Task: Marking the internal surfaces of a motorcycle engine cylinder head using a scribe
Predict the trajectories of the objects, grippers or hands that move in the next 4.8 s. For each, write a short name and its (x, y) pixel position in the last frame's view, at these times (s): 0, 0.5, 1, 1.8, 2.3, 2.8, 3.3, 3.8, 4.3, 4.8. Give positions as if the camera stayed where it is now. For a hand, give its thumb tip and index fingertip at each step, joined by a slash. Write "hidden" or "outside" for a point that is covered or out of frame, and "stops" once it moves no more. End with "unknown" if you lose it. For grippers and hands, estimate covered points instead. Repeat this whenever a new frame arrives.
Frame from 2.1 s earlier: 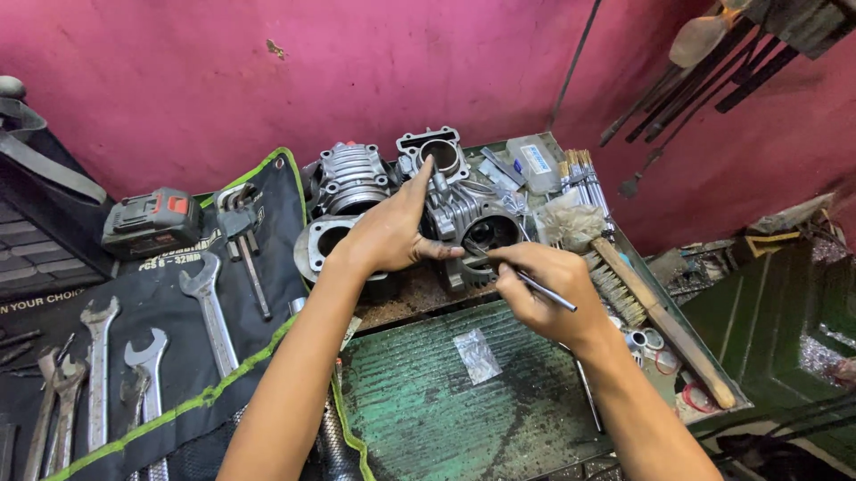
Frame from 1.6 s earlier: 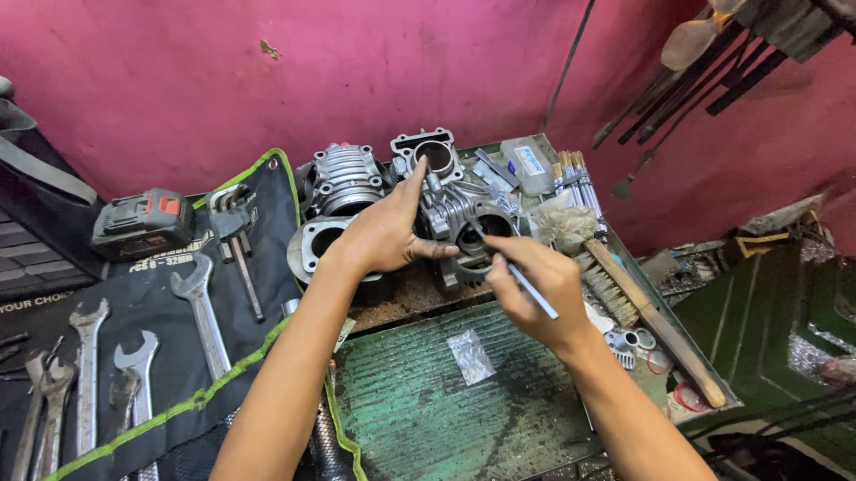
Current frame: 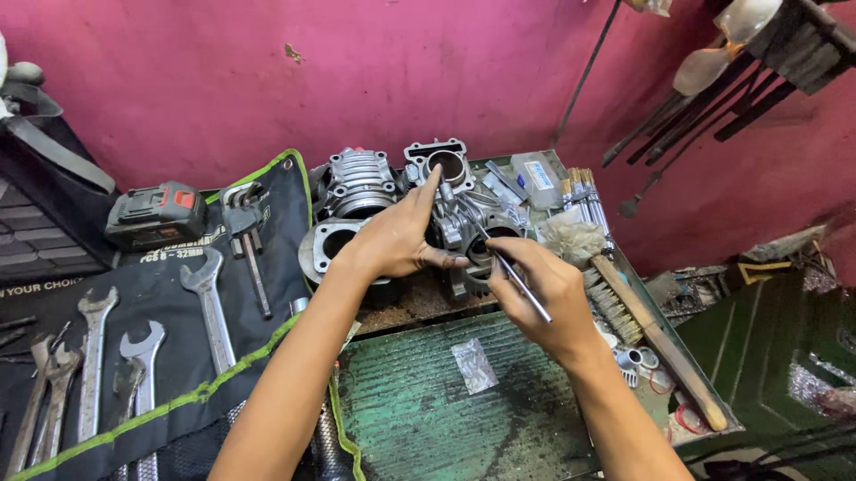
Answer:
right hand: (499, 263)/(487, 245) (490, 276)/(482, 270) (492, 276)/(483, 266) (499, 261)/(494, 252) (501, 270)/(491, 266) (507, 276)/(491, 266) (498, 271)/(499, 270) (508, 274)/(504, 272) (505, 282)/(504, 288) (510, 277)/(509, 272)

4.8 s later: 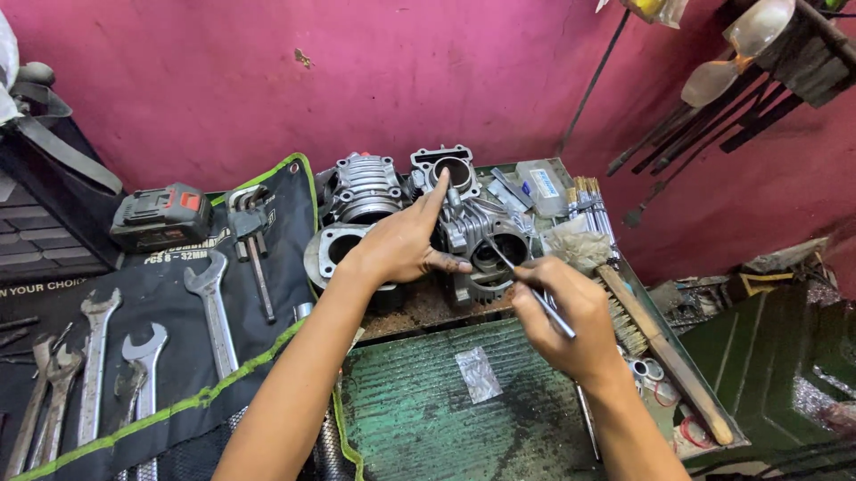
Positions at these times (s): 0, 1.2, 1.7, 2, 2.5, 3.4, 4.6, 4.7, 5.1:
thin metal scribe: (531, 287) (521, 287) (519, 297) (535, 293) (527, 280) (538, 263) (530, 283) stops
left hand: (476, 274)/(448, 170) (471, 220)/(471, 187) (472, 221)/(471, 170) (472, 222)/(463, 162) (469, 221)/(439, 163) (468, 224)/(444, 183) (469, 262)/(449, 184) (469, 262)/(449, 182) (473, 273)/(450, 182)
right hand: (517, 287)/(516, 281) (502, 286)/(496, 276) (501, 299)/(499, 297) (507, 292)/(508, 286) (514, 285)/(509, 275) (527, 264)/(520, 256) (514, 273)/(503, 262) (511, 281)/(501, 273) (514, 283)/(505, 277)

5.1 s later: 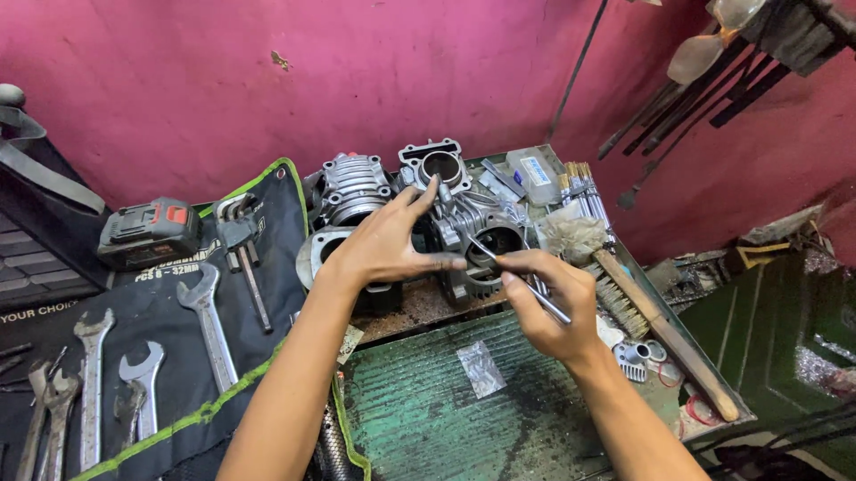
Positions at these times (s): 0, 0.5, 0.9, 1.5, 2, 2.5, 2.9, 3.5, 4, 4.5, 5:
left hand: (465, 268)/(438, 177) (461, 274)/(436, 177) (460, 293)/(436, 176) stops
right hand: (507, 275)/(498, 270) (512, 268)/(506, 257) (505, 272)/(494, 262) (510, 290)/(502, 281) (513, 279)/(504, 261) (512, 289)/(499, 279) (515, 290)/(501, 281) (510, 285)/(498, 273) (516, 286)/(503, 280) (521, 286)/(508, 286) (512, 280)/(500, 277)

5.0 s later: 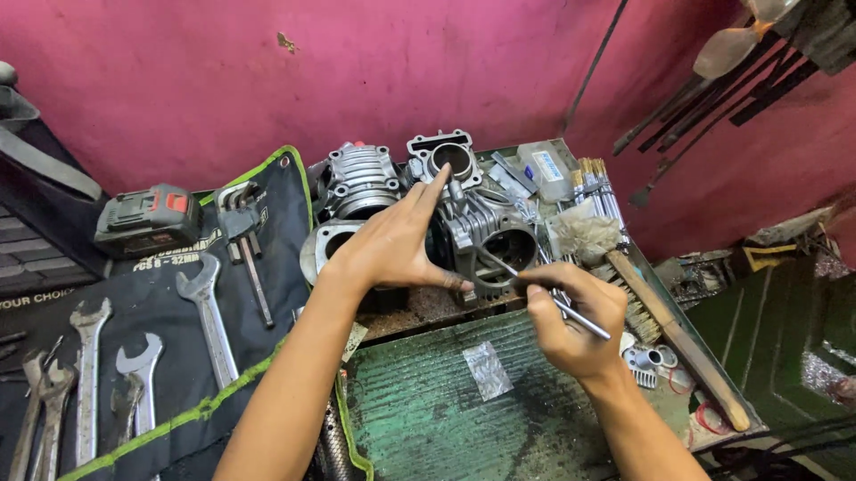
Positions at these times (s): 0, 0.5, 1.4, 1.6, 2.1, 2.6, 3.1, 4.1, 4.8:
left hand: (469, 297)/(448, 163) (472, 294)/(447, 165) (471, 292)/(447, 165) (470, 291)/(447, 164) (471, 292)/(447, 166) (470, 289)/(447, 163) (469, 298)/(443, 168) (470, 291)/(442, 182) (473, 288)/(442, 170)
right hand: (526, 284)/(513, 280) (535, 270)/(522, 264) (525, 275)/(516, 268) (521, 286)/(509, 280) (526, 274)/(514, 267) (521, 282)/(510, 274) (543, 285)/(536, 266) (547, 280)/(544, 252) (521, 271)/(517, 258)

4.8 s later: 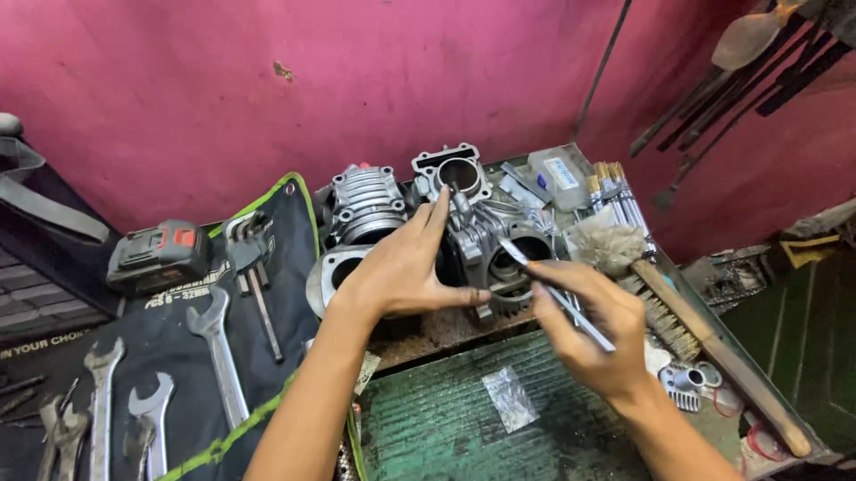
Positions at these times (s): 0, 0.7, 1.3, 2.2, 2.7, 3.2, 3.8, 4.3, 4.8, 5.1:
thin metal scribe: (556, 294) (545, 295) (548, 325) (601, 302) (628, 298) (647, 291) (628, 302) (550, 335) (545, 310) (555, 309)
finned aluminium cylinder head: (506, 258) (508, 259) (505, 257) (508, 258) (515, 282) (520, 283) (498, 280) (496, 274) (500, 278) (500, 280)
left hand: (486, 307)/(446, 184) (486, 302)/(445, 184) (485, 302)/(443, 185) (487, 305)/(495, 204) (480, 339)/(503, 265) (495, 355)/(496, 265) (470, 354)/(452, 245) (465, 354)/(448, 211) (468, 358)/(458, 228) (469, 359)/(458, 231)
right hand: (535, 287)/(530, 274) (531, 297)/(525, 273) (526, 325)/(518, 299) (584, 285)/(573, 276) (609, 273)/(601, 266) (627, 263)/(620, 258) (602, 282)/(594, 271) (525, 335)/(517, 322) (529, 311)/(517, 298) (533, 305)/(522, 290)

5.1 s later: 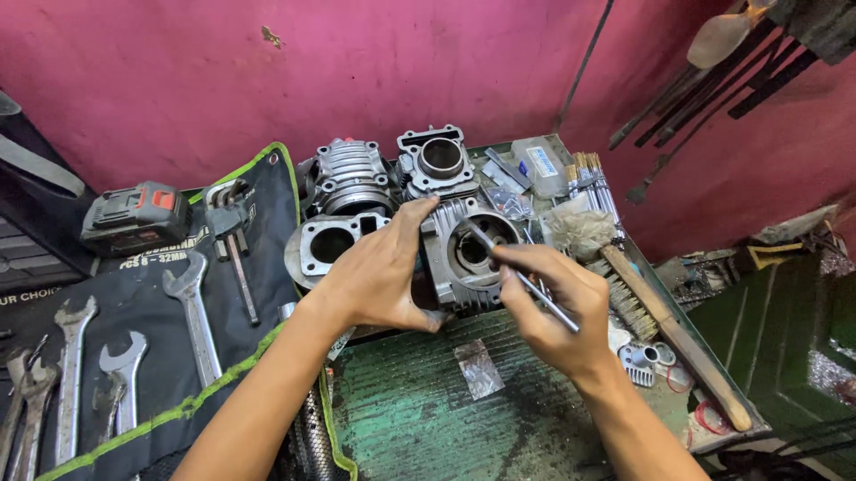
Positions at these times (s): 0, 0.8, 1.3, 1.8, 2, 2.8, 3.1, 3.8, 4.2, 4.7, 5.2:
thin metal scribe: (522, 277) (505, 286) (548, 270) (557, 257) (560, 267) (586, 277) (601, 277) (595, 291) (574, 303) (565, 329) (529, 329)
right hand: (502, 273)/(492, 258) (489, 290)/(481, 278) (529, 261)/(523, 248) (543, 241)/(534, 231) (539, 255)/(531, 246) (564, 263)/(553, 259) (578, 262)/(562, 263) (576, 270)/(554, 278) (552, 286)/(532, 296) (542, 308)/(521, 316) (497, 314)/(488, 293)

